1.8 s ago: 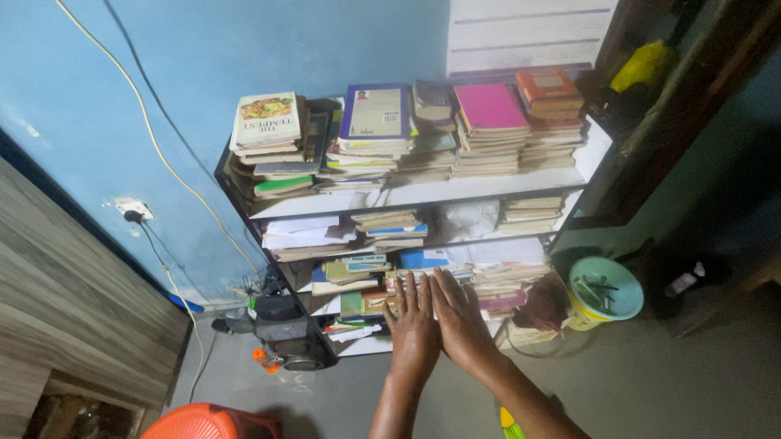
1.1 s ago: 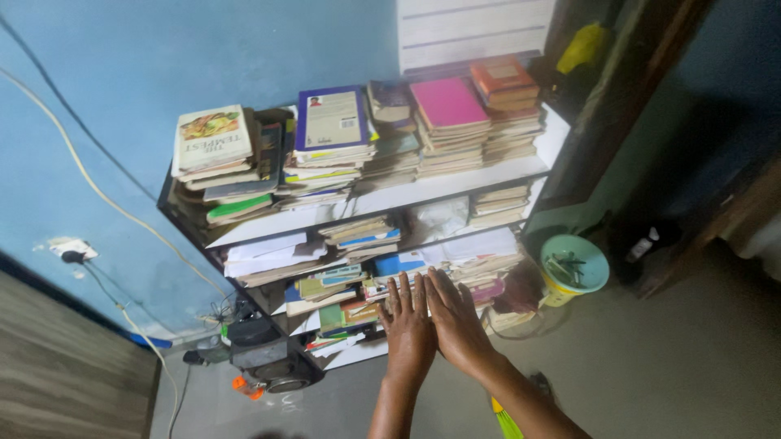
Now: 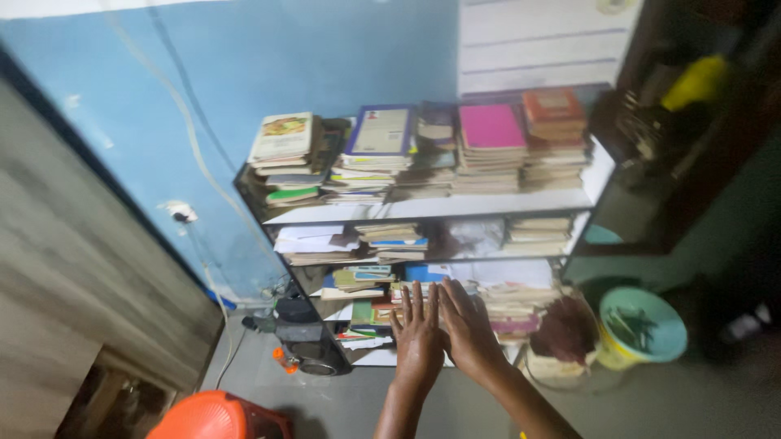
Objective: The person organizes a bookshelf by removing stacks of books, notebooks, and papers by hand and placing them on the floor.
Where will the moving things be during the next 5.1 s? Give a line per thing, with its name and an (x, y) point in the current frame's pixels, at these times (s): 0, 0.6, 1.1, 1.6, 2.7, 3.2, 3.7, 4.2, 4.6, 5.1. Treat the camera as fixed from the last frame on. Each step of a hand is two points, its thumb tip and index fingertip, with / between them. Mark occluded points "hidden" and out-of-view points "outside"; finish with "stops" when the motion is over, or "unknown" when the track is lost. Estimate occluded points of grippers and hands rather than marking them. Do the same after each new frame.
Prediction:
book stack topped by The Tempest: (288, 151) (288, 151) (288, 151) (288, 151) (296, 152) (296, 156) (296, 166) (292, 179) (298, 187) (298, 188)
left hand: (434, 335)/(431, 286) (340, 300)/(337, 268) (282, 257)/(281, 246) (274, 225)/(284, 220) (296, 221)/(295, 218) (296, 226)/(297, 224) (302, 241)/(303, 230) (289, 250)/(294, 242) stops
right hand: (443, 327)/(444, 287) (371, 306)/(378, 263) (336, 260)/(346, 236) (315, 204)/(322, 186) (298, 135)/(331, 131) (299, 141)/(321, 132) (296, 147)/(330, 135) (300, 157)/(326, 147) (349, 237)/(352, 233) (330, 244)/(338, 219)

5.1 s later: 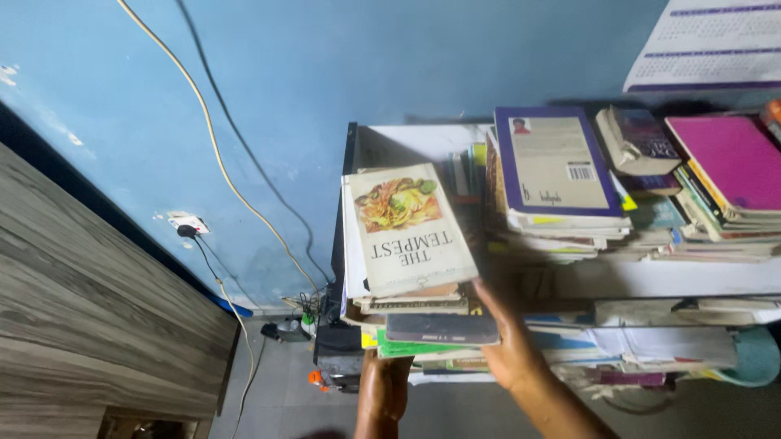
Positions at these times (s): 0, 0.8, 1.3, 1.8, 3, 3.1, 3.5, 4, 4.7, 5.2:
book stack topped by The Tempest: (415, 248) (421, 251) (425, 279) (424, 320) outside outside outside outside (416, 424) (412, 415)
left hand: (393, 344)/(400, 323) (366, 317)/(380, 308) (327, 286)/(386, 284) (335, 318)/(373, 310) outside outside outside outside (387, 413)/(393, 414) (397, 435)/(389, 412)
right hand: (469, 331)/(474, 289) (503, 299)/(491, 296) (498, 279)/(474, 285) (496, 312)/(463, 310) outside outside outside outside (435, 410)/(423, 415) (424, 417)/(432, 400)

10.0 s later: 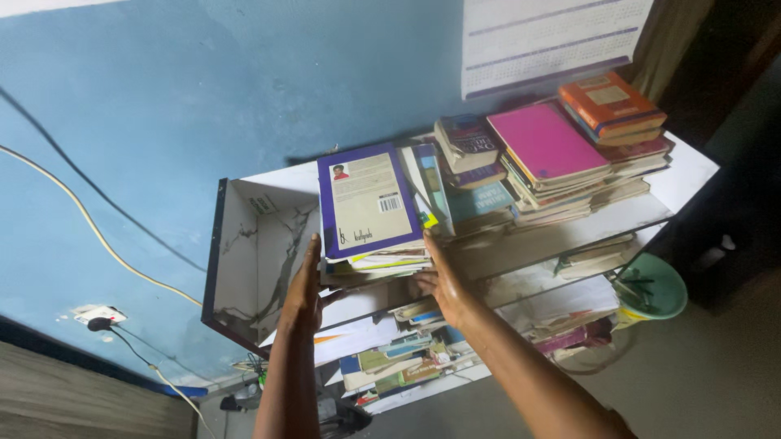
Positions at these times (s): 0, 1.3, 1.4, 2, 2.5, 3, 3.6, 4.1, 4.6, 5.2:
book stack topped by purple-bordered book: (376, 213) (364, 223) (365, 223) (363, 280) (377, 299) (366, 304) outside outside outside (439, 417)
left hand: (312, 242)/(325, 248) (326, 237)/(323, 229) (328, 241)/(319, 229) (312, 299)/(295, 290) (319, 310)/(313, 308) (318, 314)/(320, 302) outside outside outside (425, 420)/(419, 421)
right hand: (430, 243)/(417, 250) (429, 237)/(418, 231) (432, 239)/(418, 231) (459, 276)/(443, 267) (459, 294)/(443, 291) (427, 291)/(420, 294) outside/(513, 434) outside outside (450, 409)/(447, 416)

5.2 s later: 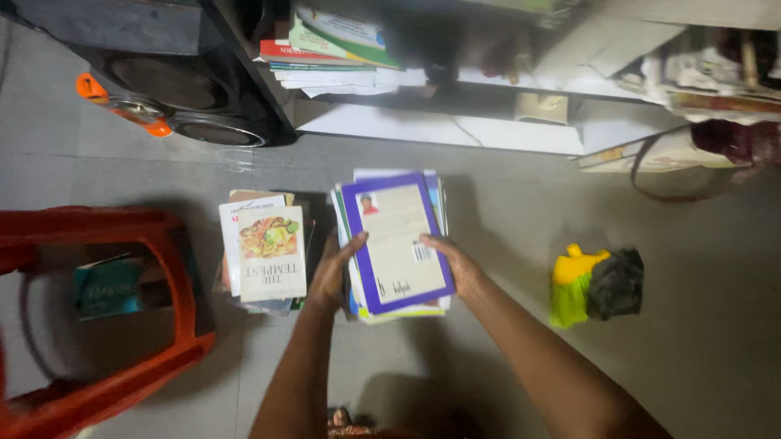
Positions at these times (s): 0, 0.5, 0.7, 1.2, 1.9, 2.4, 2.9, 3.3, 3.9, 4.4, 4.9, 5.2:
book stack topped by purple-bordered book: (395, 244) (367, 207) (348, 277) stops
left hand: (364, 237)/(350, 229) (367, 263)/(364, 232) (367, 280)/(361, 252) (344, 375)/(332, 261) unknown
right hand: (424, 238)/(406, 241) (393, 254)/(392, 218) (407, 282)/(406, 263) (415, 296)/(399, 232) unknown

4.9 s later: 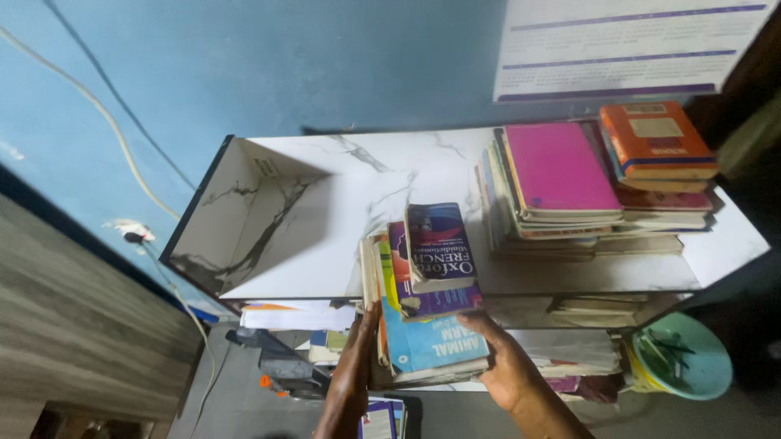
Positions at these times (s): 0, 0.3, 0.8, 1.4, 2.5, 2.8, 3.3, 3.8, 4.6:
book stack topped by Oxford French dictionary: (430, 290) (439, 328) outside outside (454, 409) (448, 402) (426, 419) (426, 419) hidden
left hand: (364, 314)/(369, 313) (370, 348)/(386, 338) outside outside (438, 416)/(434, 413) (445, 432)/(436, 423) (428, 437)/(419, 421) (388, 428)/(378, 389) (474, 256)/(464, 235)
right hand: (469, 319)/(450, 313) (466, 383)/(465, 322) outside outside (463, 407)/(469, 396) (457, 416)/(453, 396) (436, 437)/(432, 416) (393, 423)/(384, 382) (593, 266)/(594, 252)

